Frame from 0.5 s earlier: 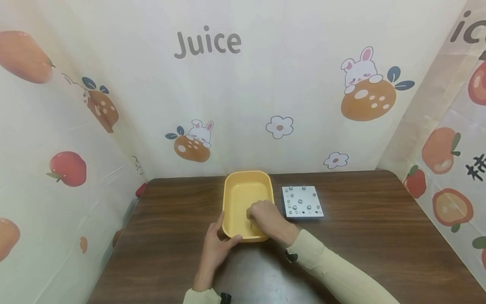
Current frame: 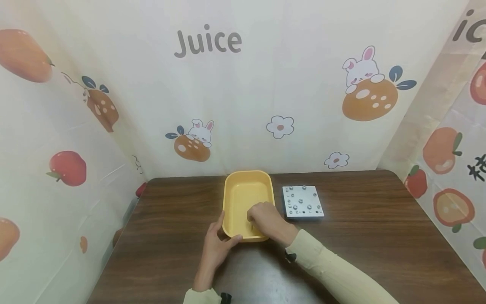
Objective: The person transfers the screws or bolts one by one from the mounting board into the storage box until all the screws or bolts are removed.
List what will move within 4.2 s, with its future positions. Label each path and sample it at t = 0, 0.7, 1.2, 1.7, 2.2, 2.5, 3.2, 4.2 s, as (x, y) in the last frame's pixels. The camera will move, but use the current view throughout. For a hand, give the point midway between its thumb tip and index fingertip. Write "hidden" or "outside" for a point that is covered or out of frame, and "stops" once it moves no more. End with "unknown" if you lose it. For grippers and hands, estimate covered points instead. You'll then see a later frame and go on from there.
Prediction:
right hand: (256, 224) (257, 225) (259, 225) (260, 222) (260, 217) (262, 211) (279, 203) (292, 207)

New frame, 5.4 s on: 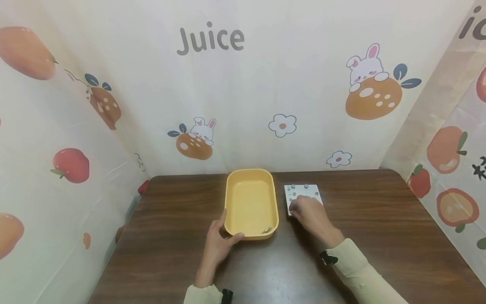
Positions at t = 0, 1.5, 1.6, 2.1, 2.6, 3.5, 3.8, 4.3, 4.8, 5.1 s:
small silver screw: (292, 211) (293, 211) (293, 211) (293, 210) (293, 209) (291, 208) (289, 207) (286, 207) (282, 208) (281, 209)
right hand: (292, 213) (294, 213) (293, 213) (294, 211) (295, 208) (292, 208) (290, 207) (287, 207) (284, 208) (283, 209)

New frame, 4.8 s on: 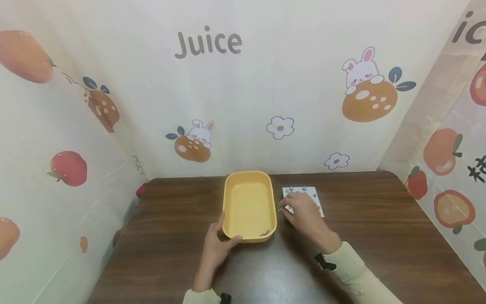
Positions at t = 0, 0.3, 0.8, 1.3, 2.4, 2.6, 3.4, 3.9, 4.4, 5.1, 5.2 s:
small silver screw: (280, 209) (279, 211) (278, 211) (277, 211) (271, 212) (270, 211) (265, 212) (263, 212) (261, 213) stops
right hand: (282, 210) (281, 211) (280, 211) (278, 212) (272, 212) (271, 212) (266, 213) (264, 213) (262, 213) (259, 214) (258, 214)

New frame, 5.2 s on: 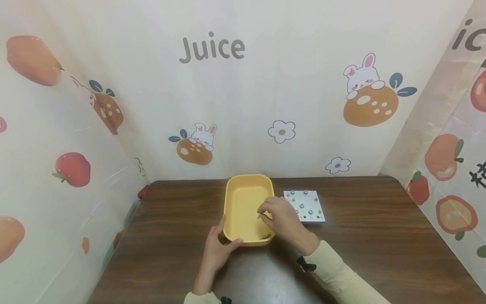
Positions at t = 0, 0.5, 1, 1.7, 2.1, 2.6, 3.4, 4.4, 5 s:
small silver screw: (259, 217) (257, 219) (255, 220) (252, 221) (251, 221) (249, 223) stops
right hand: (259, 217) (257, 218) (255, 220) (252, 220) (250, 221) (248, 222) (248, 219) (247, 218) (251, 217)

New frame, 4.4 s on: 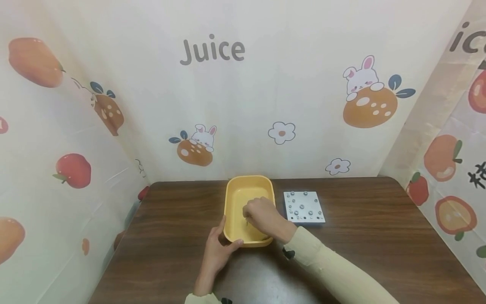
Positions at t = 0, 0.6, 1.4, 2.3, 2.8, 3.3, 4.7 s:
right hand: (247, 219) (251, 218) (252, 217) (248, 222) (249, 223) (252, 223) (259, 219)

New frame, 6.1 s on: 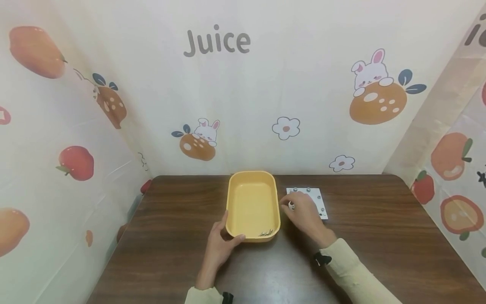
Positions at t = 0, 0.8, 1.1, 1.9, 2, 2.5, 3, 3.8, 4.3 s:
right hand: (283, 206) (293, 202) (293, 204) (293, 203) (293, 203) (295, 203) (295, 202) stops

